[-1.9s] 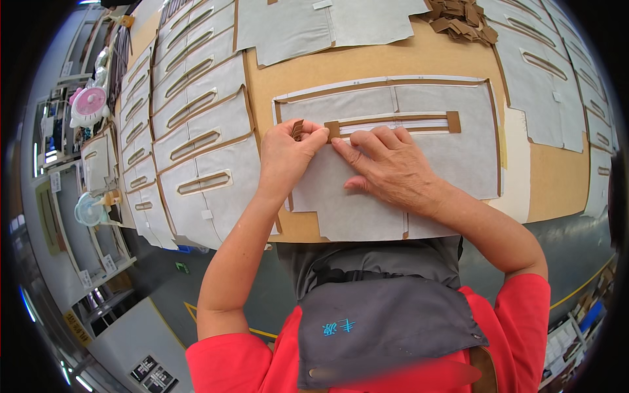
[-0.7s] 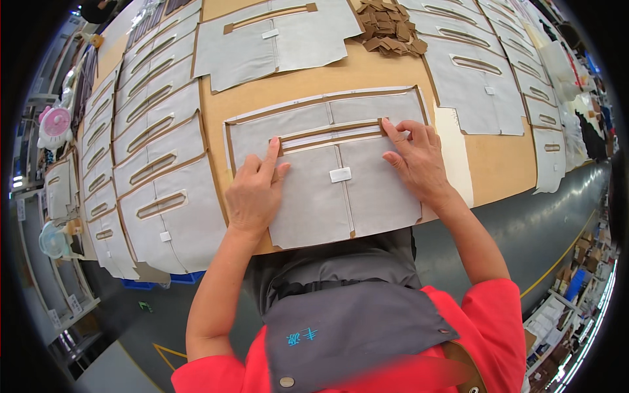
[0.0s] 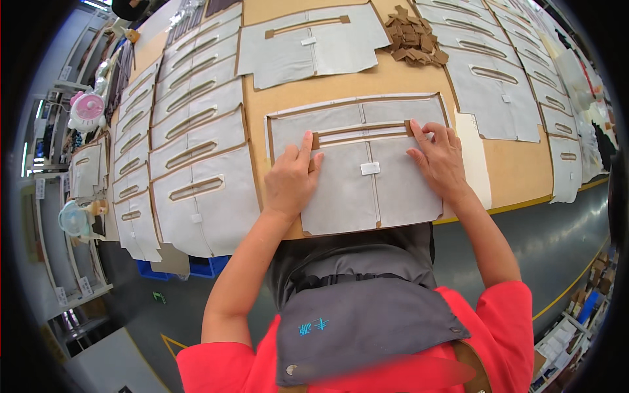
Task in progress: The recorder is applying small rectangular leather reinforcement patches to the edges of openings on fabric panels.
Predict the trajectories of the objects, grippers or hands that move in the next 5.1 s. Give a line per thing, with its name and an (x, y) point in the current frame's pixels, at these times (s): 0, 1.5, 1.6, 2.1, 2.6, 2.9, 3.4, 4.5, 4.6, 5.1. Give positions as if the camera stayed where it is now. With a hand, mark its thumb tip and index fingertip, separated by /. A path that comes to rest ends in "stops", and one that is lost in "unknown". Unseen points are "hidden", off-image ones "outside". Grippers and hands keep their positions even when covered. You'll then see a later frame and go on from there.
grey fabric panel with slot: (369, 160) (368, 127) (354, 94) (304, 43) (307, 39) stops
grey fabric panel with slot: (499, 93) (499, 93) (499, 93) (499, 93) (497, 98) (496, 95) (517, 114) (371, 164) stops
small brown leather patch: (313, 140) (296, 105) (284, 73) (263, 36) stops
left hand: (318, 156)/(310, 131) (269, 137)/(271, 138) (252, 116)/(255, 124) (234, 64)/(226, 73) (259, 77)/(255, 77) (295, 77)/(290, 75) (480, 114)/(469, 95) (297, 155)/(293, 147) (299, 155)/(298, 146) (296, 165)/(308, 151)
right hand: (410, 151)/(414, 124) (469, 96)/(461, 89) (450, 61)/(442, 57) (376, 0)/(383, 1) (452, 52)/(451, 47) (466, 46)/(463, 43) (522, 72)/(522, 65) (439, 108)/(439, 105) (440, 108)/(440, 102) (442, 112)/(444, 99)

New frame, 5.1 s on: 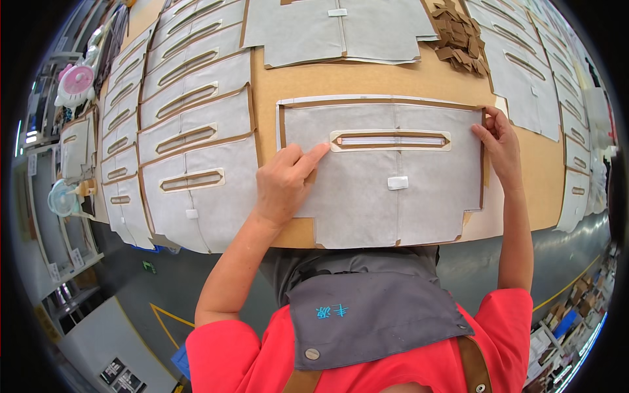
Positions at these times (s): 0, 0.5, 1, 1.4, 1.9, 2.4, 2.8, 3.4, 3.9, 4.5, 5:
bunch of brown leather patches: hidden hidden hidden (313, 172) (362, 189) (371, 205) (383, 193) hidden hidden hidden hidden
small brown leather patch: hidden hidden hidden hidden hidden (434, 220) (466, 178) (452, 144) (444, 146) stops
left hand: (310, 160)/(326, 147) (304, 159)/(321, 145) (303, 160)/(320, 146) (314, 142)/(331, 139) (370, 169)/(388, 161) (385, 182)/(397, 181) (411, 185)/(414, 196) (426, 183)/(436, 166) stops
right hand: (475, 125)/(479, 110) (462, 157)/(464, 145) (456, 169)/(455, 159) (458, 167)/(459, 157) (381, 206)/(384, 193) (438, 212)/(442, 222) (463, 186)/(471, 183) (460, 137)/(460, 143) (448, 136)/(453, 142) stops

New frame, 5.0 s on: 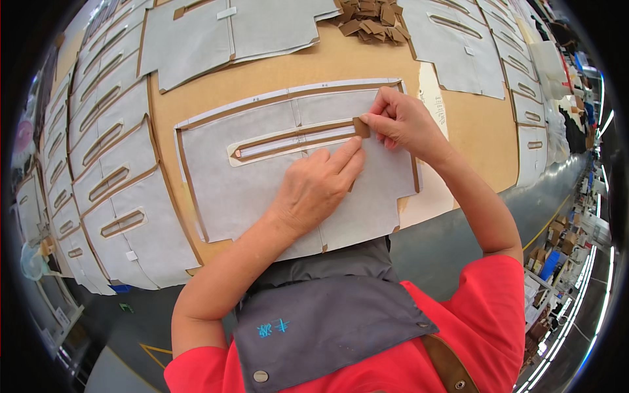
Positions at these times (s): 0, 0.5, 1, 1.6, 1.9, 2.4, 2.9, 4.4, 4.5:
bunch of brown leather patches: hidden (342, 111) (303, 97) (282, 194) (286, 193) (237, 190) (197, 161) (200, 155) (199, 155)
small brown leather patch: hidden hidden hidden hidden hidden (281, 187) (234, 159) (236, 153) (236, 153)
left hand: (349, 172)/(357, 155) (360, 115)/(341, 110) (345, 95)/(330, 109) (285, 168)/(303, 146) (280, 165)/(298, 148) (270, 184)/(271, 177) (227, 160)/(226, 160) (225, 153)/(224, 153) (225, 153)/(224, 153)
right hand: (365, 116)/(377, 120) (365, 163)/(361, 132) (376, 158)/(375, 140) (303, 218)/(299, 202) (320, 194)/(310, 181) (289, 179)/(285, 165) (283, 193)/(263, 176) (279, 202)/(262, 177) (277, 203)/(260, 176)

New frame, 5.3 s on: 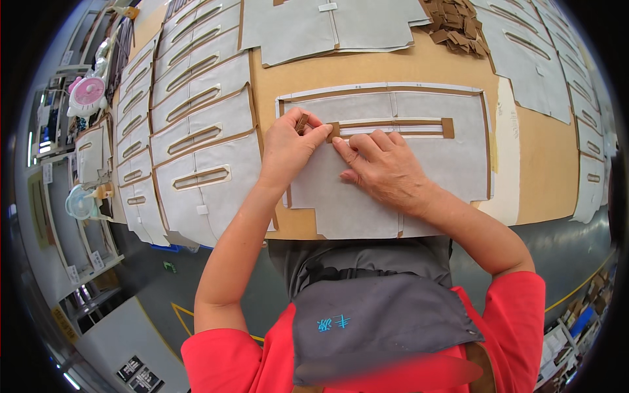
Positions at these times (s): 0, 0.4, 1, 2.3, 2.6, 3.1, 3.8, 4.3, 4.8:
grey fabric panel with slot: (391, 160) (391, 160) (391, 160) (395, 157) (404, 162) (318, 5) outside stops
bunch of brown leather patches: (301, 123) hidden hidden hidden hidden hidden hidden outside outside
small brown leather patch: (448, 128) (448, 128) (448, 128) (446, 125) (484, 136) outside outside stops
small brown leather patch: (333, 132) (334, 132) (334, 132) (332, 128) (322, 120) outside (278, 1) stops
left hand: (327, 127)/(316, 128) (332, 145)/(330, 122) (337, 151)/(339, 124) (334, 148)/(334, 120) (287, 134)/(282, 122) (228, 25)/(229, 36) (421, 7)/(416, 9) outside outside
right hand: (348, 177)/(341, 142) (433, 154)/(436, 120) (444, 154)/(450, 122) (474, 113)/(477, 108) (519, 135)/(513, 123) outside (469, 24)/(459, 10) (486, 27)/(483, 16) (462, 17)/(464, 9)

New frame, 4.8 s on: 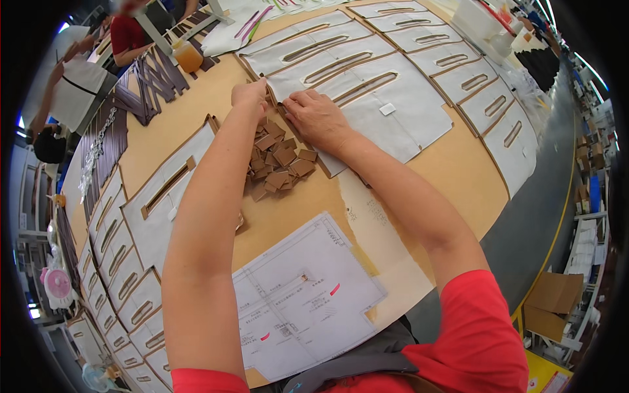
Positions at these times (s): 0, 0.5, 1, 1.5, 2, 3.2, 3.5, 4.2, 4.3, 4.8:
grey fabric panel with slot: (378, 108) (378, 108) (378, 108) (378, 108) (378, 108) (446, 210) (452, 225) (287, 308) stops
bunch of brown leather patches: (256, 91) (260, 83) hidden hidden hidden (375, 219) (406, 257) (219, 327) (207, 329) hidden
left hand: (264, 83)/(260, 86) (274, 89)/(267, 93) (283, 99)/(273, 102) (297, 110)/(287, 114) (324, 135)/(311, 136) (405, 220)/(394, 201) (430, 250)/(424, 237) (207, 321)/(206, 318) (212, 321)/(205, 317) (236, 323)/(231, 318)
right hand: (288, 117)/(287, 105) (291, 120)/(290, 110) (298, 134)/(297, 124) (311, 148)/(309, 135) (336, 178)/(334, 158) (412, 170)/(416, 164) (484, 176)/(481, 155) (334, 210)/(336, 208) (334, 208)/(337, 205) (343, 213)/(339, 195)

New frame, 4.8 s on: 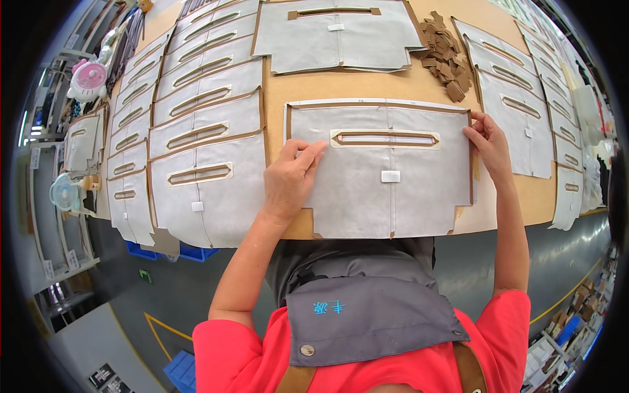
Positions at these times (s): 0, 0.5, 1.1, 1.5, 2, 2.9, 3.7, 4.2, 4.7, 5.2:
small brown leather patch: hidden hidden hidden hidden hidden (422, 179) (448, 144) (435, 146) stops
left hand: (318, 156)/(322, 145) (318, 159)/(332, 147) (309, 162)/(323, 148) (334, 157)/(337, 150) (379, 162)/(401, 155) (413, 182)/(414, 181) (424, 182)/(433, 166) stops
right hand: (466, 128)/(467, 116) (469, 133)/(473, 116) (452, 164)/(450, 148) (452, 165)/(450, 149) (392, 208)/(398, 190) (429, 181)/(427, 175) (456, 135)/(454, 139) (439, 137)/(442, 143) stops

